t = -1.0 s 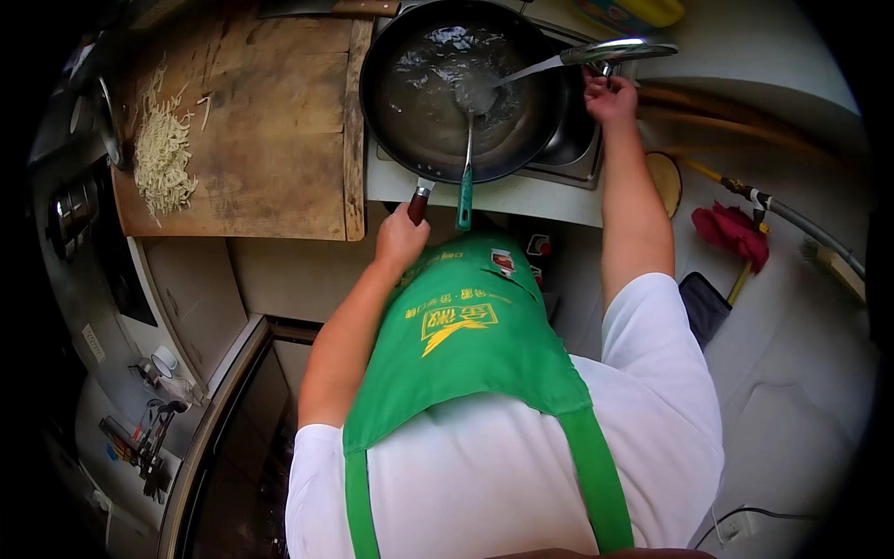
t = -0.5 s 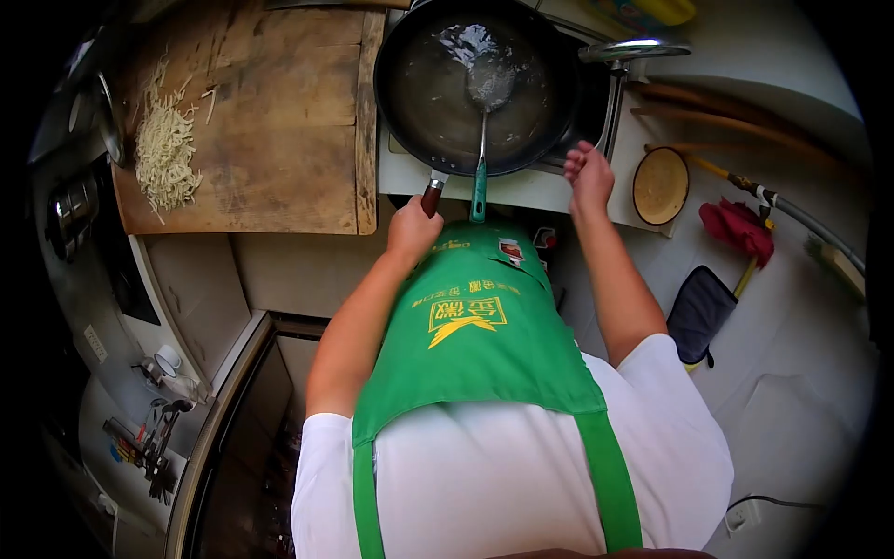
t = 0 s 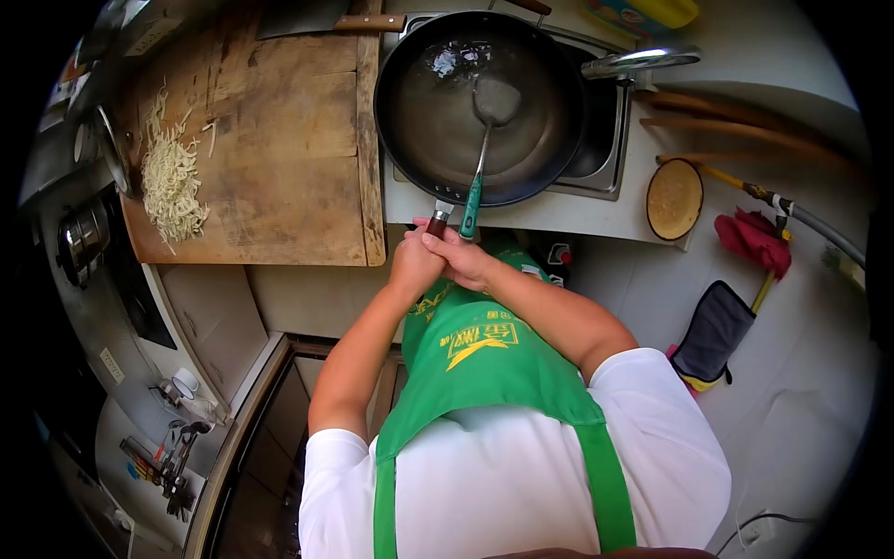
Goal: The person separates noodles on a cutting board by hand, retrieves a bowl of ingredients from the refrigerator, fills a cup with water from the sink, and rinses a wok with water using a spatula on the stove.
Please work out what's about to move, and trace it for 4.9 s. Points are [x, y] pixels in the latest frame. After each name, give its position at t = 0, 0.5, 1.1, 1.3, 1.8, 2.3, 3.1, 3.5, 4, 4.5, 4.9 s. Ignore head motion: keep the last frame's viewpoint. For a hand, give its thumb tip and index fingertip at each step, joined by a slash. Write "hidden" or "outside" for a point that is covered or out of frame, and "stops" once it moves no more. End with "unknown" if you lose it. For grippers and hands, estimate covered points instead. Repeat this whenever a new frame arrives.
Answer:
black wok with red-brown handle: [481, 108] [472, 128] [236, 302] [182, 325] [143, 350] [129, 348] [120, 335] stops
metal spatula with green handle: [482, 154] [445, 257] [254, 354] [201, 366] [151, 364] [134, 358] [122, 340] stops
left hand: [444, 242]/[442, 234] [438, 296]/[434, 283] [295, 411]/[295, 398] [257, 419]/[258, 409] [189, 396]/[190, 390] [159, 377]/[160, 374] [137, 348]/[139, 345] [137, 346]/[138, 343] [134, 343]/[138, 342] [142, 353]/[148, 347] [162, 366]/[165, 362]

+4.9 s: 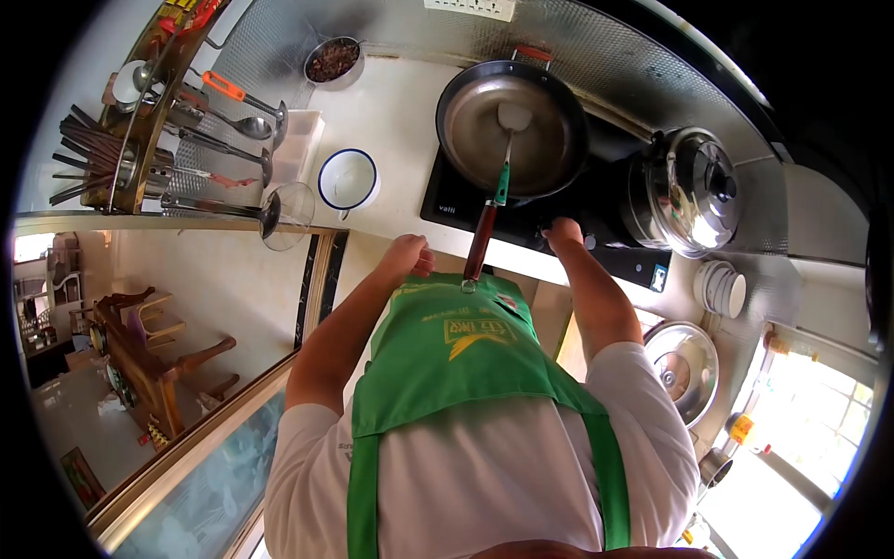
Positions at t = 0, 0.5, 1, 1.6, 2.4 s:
metal spatula with green handle: [507, 154] [507, 154] [515, 166] [515, 164] [529, 137]
left hand: [423, 239]/[427, 249] [361, 243]/[366, 248] [344, 229]/[348, 234] [344, 199]/[352, 200] [441, 223]/[446, 236]
right hand: [542, 233]/[556, 231] [531, 215]/[540, 219] [525, 205]/[536, 193] [516, 187]/[525, 190] [537, 149]/[545, 143]

